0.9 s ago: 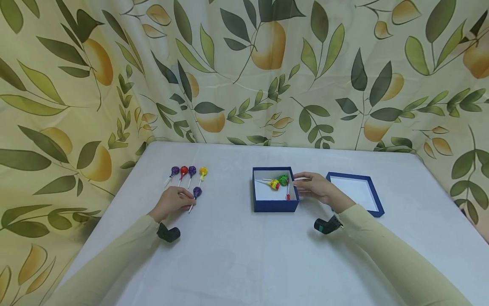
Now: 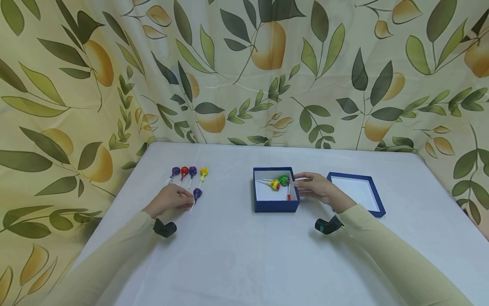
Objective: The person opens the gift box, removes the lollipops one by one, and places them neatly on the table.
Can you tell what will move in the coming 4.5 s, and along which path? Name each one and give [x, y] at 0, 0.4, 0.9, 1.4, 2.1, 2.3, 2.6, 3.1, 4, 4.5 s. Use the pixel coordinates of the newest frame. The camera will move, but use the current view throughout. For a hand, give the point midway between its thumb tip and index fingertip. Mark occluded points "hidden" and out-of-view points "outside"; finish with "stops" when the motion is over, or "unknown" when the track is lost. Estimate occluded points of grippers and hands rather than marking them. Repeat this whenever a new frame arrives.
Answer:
yellow lollipop: [274, 184] [274, 184] [274, 184] [274, 184] [274, 184] [274, 184] [276, 186] [280, 192] [283, 192] [283, 189]
left hand: [202, 200] [200, 192] [222, 182] [260, 179] [277, 175] [280, 177] [283, 183] [287, 192] stops

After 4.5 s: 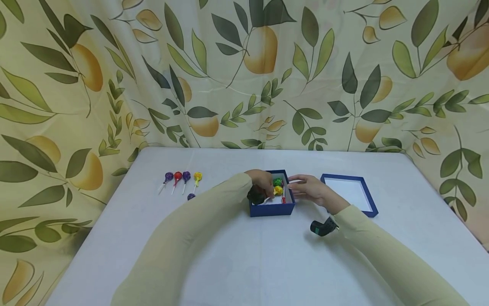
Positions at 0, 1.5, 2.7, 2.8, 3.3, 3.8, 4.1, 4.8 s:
yellow lollipop: [277, 191] [281, 174] [232, 164] [225, 165] [188, 175] [178, 192] [180, 197] [180, 199]
left hand: [280, 196] [283, 181] [239, 173] [231, 174] [196, 185] [186, 200] [186, 205] [186, 207]

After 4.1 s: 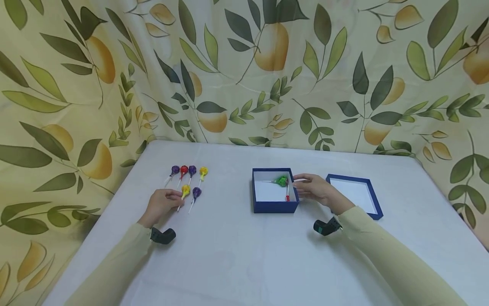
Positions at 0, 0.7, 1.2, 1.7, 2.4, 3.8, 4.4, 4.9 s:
left hand: [192, 199] [192, 201] [190, 199] [189, 201] [190, 204] [188, 202] [197, 187] [230, 175]

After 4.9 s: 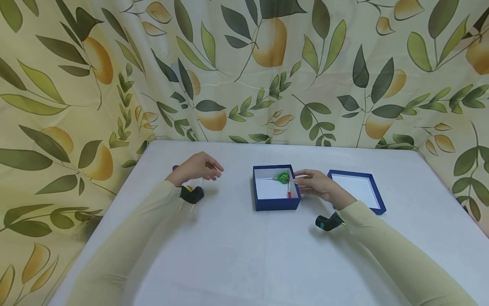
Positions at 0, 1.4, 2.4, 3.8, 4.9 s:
red lollipop: [289, 196] [290, 196] [287, 198] [287, 191] [266, 158]
left hand: [230, 173] [297, 189] [287, 192] [284, 189] [264, 166]

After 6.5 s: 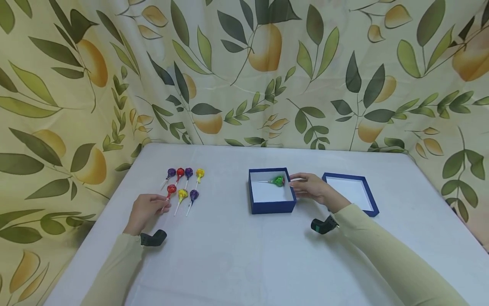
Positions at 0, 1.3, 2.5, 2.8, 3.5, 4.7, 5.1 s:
left hand: [177, 201] [175, 207] [199, 181] [214, 180] [257, 175] [282, 181] [281, 184]

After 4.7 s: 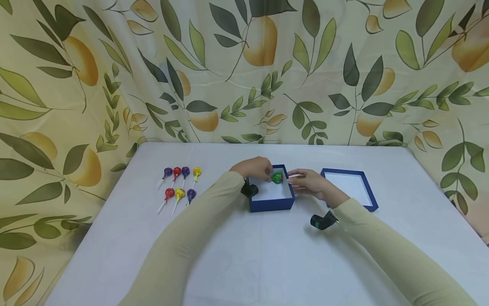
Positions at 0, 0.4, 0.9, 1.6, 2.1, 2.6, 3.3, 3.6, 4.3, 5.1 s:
green lollipop: [277, 178] [276, 179] [278, 181] [279, 180] [280, 180] [279, 178] [278, 175] [278, 177] [278, 172] [279, 159]
left hand: [280, 178] [279, 181] [280, 186] [284, 189] [289, 191] [289, 188] [292, 186] [289, 188] [288, 185] [284, 168]

